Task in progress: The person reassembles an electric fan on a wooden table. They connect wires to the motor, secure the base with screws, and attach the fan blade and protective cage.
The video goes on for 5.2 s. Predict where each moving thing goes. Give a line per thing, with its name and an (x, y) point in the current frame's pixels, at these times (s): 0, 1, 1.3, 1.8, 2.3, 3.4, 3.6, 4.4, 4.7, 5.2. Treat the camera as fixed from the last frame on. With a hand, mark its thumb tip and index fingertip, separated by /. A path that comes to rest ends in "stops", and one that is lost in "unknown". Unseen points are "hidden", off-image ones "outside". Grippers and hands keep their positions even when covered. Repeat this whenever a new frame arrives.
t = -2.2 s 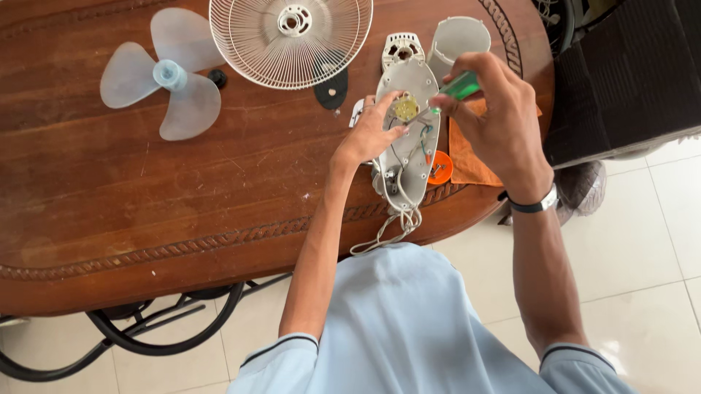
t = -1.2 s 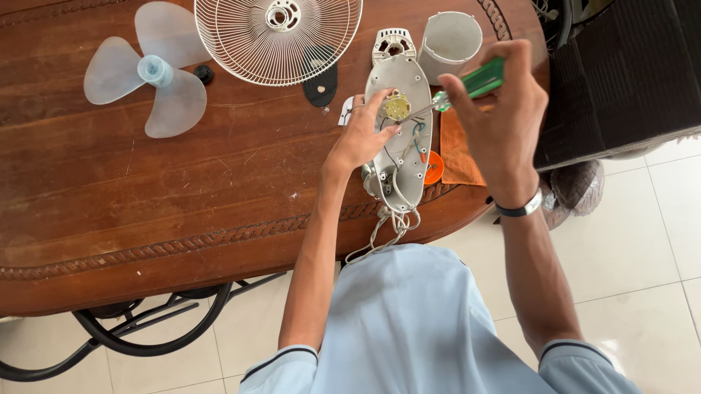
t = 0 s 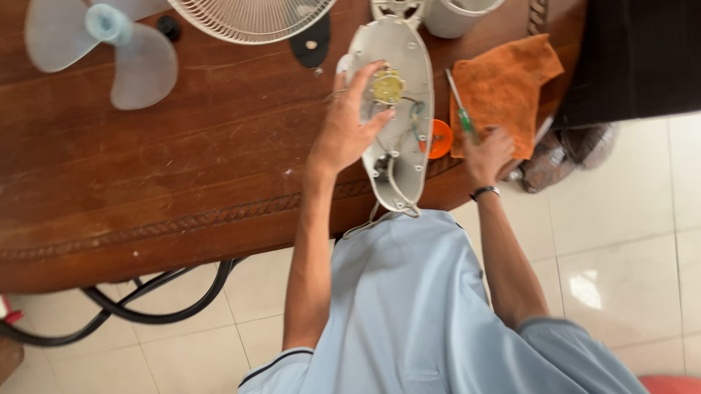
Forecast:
white fan base housing with motor and cord: (391, 112) (396, 116) (396, 111) (395, 127) (390, 144) (383, 124) (377, 116) (363, 110) (374, 109) (380, 107)
left hand: (398, 114)/(386, 61) (369, 83)/(382, 62) (374, 82)/(375, 73) (372, 88)/(374, 84) (370, 110)/(336, 71) (346, 110)/(358, 108) (341, 107)/(354, 113) (328, 87)/(344, 91) (336, 86)/(352, 101) (343, 74)/(360, 73)
right hand: (470, 131)/(491, 128) (380, 151)/(387, 143) (397, 144)/(410, 127) (391, 102)/(395, 90) (415, 18)/(406, 22) (385, 96)/(375, 99) (386, 98)/(376, 106) (388, 141)/(405, 137) (393, 132)/(411, 132) (405, 194)/(402, 199)

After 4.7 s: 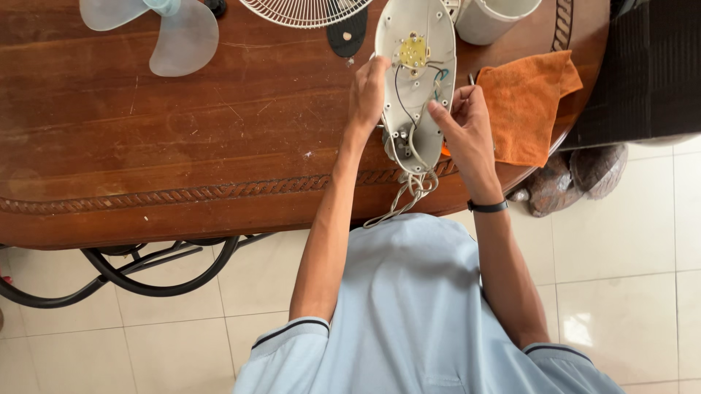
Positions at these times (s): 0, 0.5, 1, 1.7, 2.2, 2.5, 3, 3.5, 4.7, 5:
white fan base housing with motor and cord: (415, 83) (420, 82) (419, 75) (413, 81) (371, 101) (336, 92) (321, 89) (324, 84) (356, 79) (378, 90)
black base cover plate: (346, 26) (346, 26) (346, 26) (346, 26) (346, 26) (346, 26) (346, 26) (346, 26) (395, 36) (433, 60)
left hand: (379, 58)/(391, 77) (386, 48)/(400, 52) (390, 48)/(395, 53) (405, 67)/(391, 43) (355, 84)/(356, 81) (320, 72)/(316, 60) (304, 69)/(297, 68) (307, 61)/(302, 60) (347, 56)/(330, 42) (380, 72)/(356, 46)
right hand: (434, 104)/(450, 106) (438, 167)/(433, 172) (434, 171)/(437, 160) (452, 131)/(446, 126) (450, 118)/(448, 120) (426, 95)/(427, 97) (360, 70)/(351, 48) (370, 73)/(382, 72) (412, 74)/(411, 72) (446, 115)/(442, 105)

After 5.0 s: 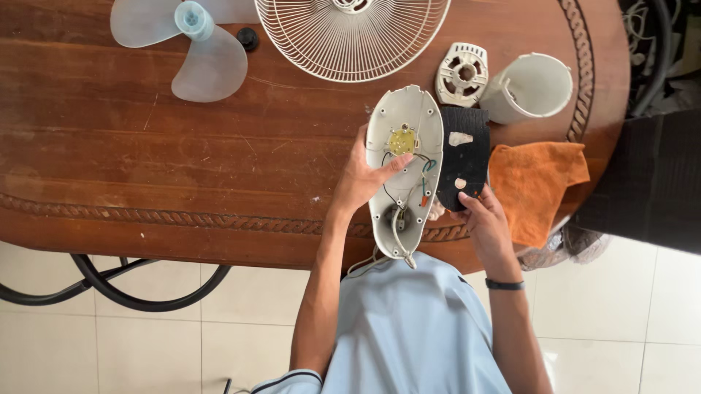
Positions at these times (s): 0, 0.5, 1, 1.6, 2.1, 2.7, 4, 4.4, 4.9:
white fan base housing with motor and cord: (403, 170) (416, 201) (407, 202) (424, 218) (427, 209) stops
black base cover plate: (463, 156) (500, 204) (450, 248) (434, 246) (506, 261) (437, 216) (434, 202) (436, 201) (437, 210)
left hand: (409, 157)/(388, 121) (421, 192)/(414, 159) (416, 187)/(419, 169) (394, 177)/(412, 149) (401, 163)/(412, 141) (404, 159)/(421, 137) (419, 166)/(416, 153) (423, 164)/(416, 154) (428, 169)/(427, 154)
right hand: (463, 193)/(461, 183) (488, 229)/(488, 202) (448, 256)/(445, 244) (443, 256)/(458, 237) (559, 244)/(575, 237) (452, 146)/(466, 125) (440, 217)/(442, 198) (442, 214)/(443, 201) (440, 221)/(445, 206)

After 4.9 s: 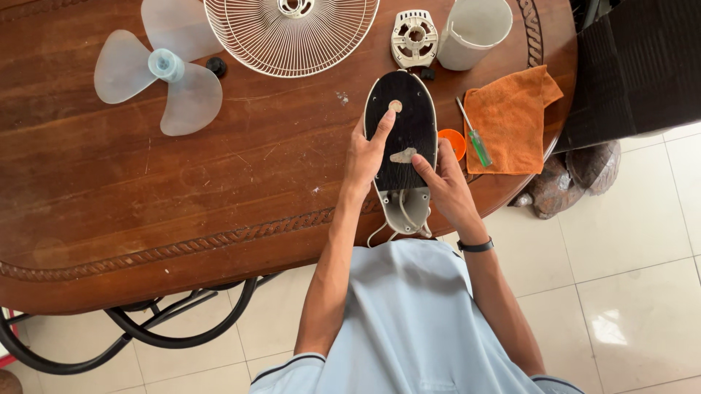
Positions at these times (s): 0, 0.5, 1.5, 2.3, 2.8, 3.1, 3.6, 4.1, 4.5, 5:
white fan base housing with motor and cord: (401, 152) (425, 164) (399, 142) (405, 140) (417, 154) (402, 139) (386, 139) (390, 135) (393, 134) (395, 138)
black base cover plate: (401, 131) (425, 145) (393, 124) (402, 122) (415, 135) (395, 123) (379, 119) (383, 118) (386, 118) (389, 120)
left hand: (390, 112)/(390, 106) (417, 128)/(413, 122) (385, 105)/(377, 106) (392, 105)/(382, 99) (407, 115)/(385, 101) (385, 106)/(364, 97) (368, 103)/(352, 99) (372, 102)/(356, 99) (376, 103)/(359, 99) (379, 106)/(360, 100)
right hand: (417, 156)/(419, 146) (439, 170)/(436, 152) (459, 150)/(460, 146) (452, 133)/(455, 134) (435, 106)/(437, 103) (444, 145)/(445, 145) (458, 156)/(463, 154) (452, 157)/(456, 148) (449, 156)/(450, 146) (445, 154)/(453, 147)

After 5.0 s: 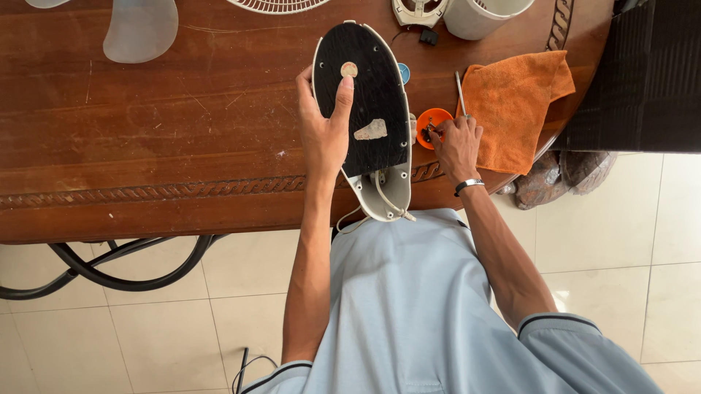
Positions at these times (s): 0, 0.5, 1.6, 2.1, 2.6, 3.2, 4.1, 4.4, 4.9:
green-handled screwdriver: (463, 109) (463, 109) (463, 109) (463, 109) (463, 109) (463, 109) (487, 122) (511, 139) (488, 159)
white fan base housing with motor and cord: (365, 123) (368, 124) (383, 149) (381, 158) (384, 162) (388, 151) (402, 152) (413, 158) (412, 168)
black base cover plate: (360, 100) (363, 101) (382, 133) (381, 144) (388, 144) (391, 133) (406, 134) (418, 140) (416, 149)
small metal screw: hidden hidden (377, 105) (363, 102) (367, 96) (369, 91) (386, 91) (401, 98) (402, 105)
left hand: (348, 82)/(331, 67) (351, 82)/(334, 67) (381, 112)/(356, 81) (386, 122)/(361, 88) (391, 129)/(365, 89) (388, 113)/(367, 85) (405, 116)/(384, 85) (418, 123)/(398, 92) (419, 129)/(399, 95)
right hand: (430, 135)/(441, 128) (434, 132)/(441, 128) (389, 113)/(385, 100) (370, 112)/(369, 98) (371, 97)/(386, 81) (468, 119)/(471, 121) (503, 132)/(507, 125) (575, 192)/(576, 173) (541, 212)/(550, 196)

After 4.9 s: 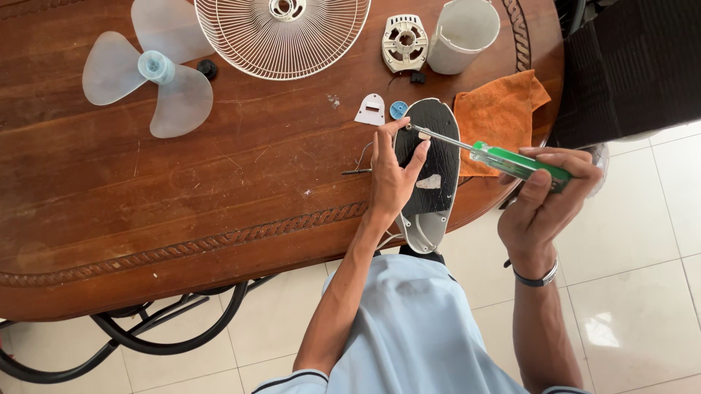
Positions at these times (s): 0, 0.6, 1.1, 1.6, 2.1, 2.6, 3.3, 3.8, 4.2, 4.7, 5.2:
green-handled screwdriver: (490, 154) (488, 158) (488, 159) (478, 141) (471, 140) (483, 142) (494, 142) (498, 138) (496, 139) (498, 136) (473, 147)
white fan base housing with motor and cord: (427, 176) (427, 177) (430, 177) (432, 182) (433, 184) (434, 185) (440, 185) stops
black base cover plate: (427, 160) (429, 161) (431, 161) (434, 164) (436, 165) (436, 166) (442, 167) (443, 165) stops
small metal screw: (409, 127) (409, 127) (411, 127) (415, 129) (418, 130) (418, 132) (424, 132) (425, 130) (424, 131) (424, 128) (422, 125)
left hand: (427, 143)/(405, 119) (428, 144)/(407, 121) (429, 144)/(408, 120) (433, 147)/(413, 125) (435, 149)/(416, 127) (437, 150)/(416, 128) (441, 150)/(422, 125) (441, 149)/(422, 126) (442, 147)/(423, 124) stops
right hand: (543, 173)/(547, 164) (537, 178)/(544, 164) (533, 179)/(543, 165) (485, 141)/(517, 122) (468, 144)/(500, 125) (487, 131)/(519, 121) (503, 129)/(542, 132) (513, 125)/(551, 129) (507, 126)/(545, 129) (513, 121)/(552, 126) (470, 153)/(492, 126)

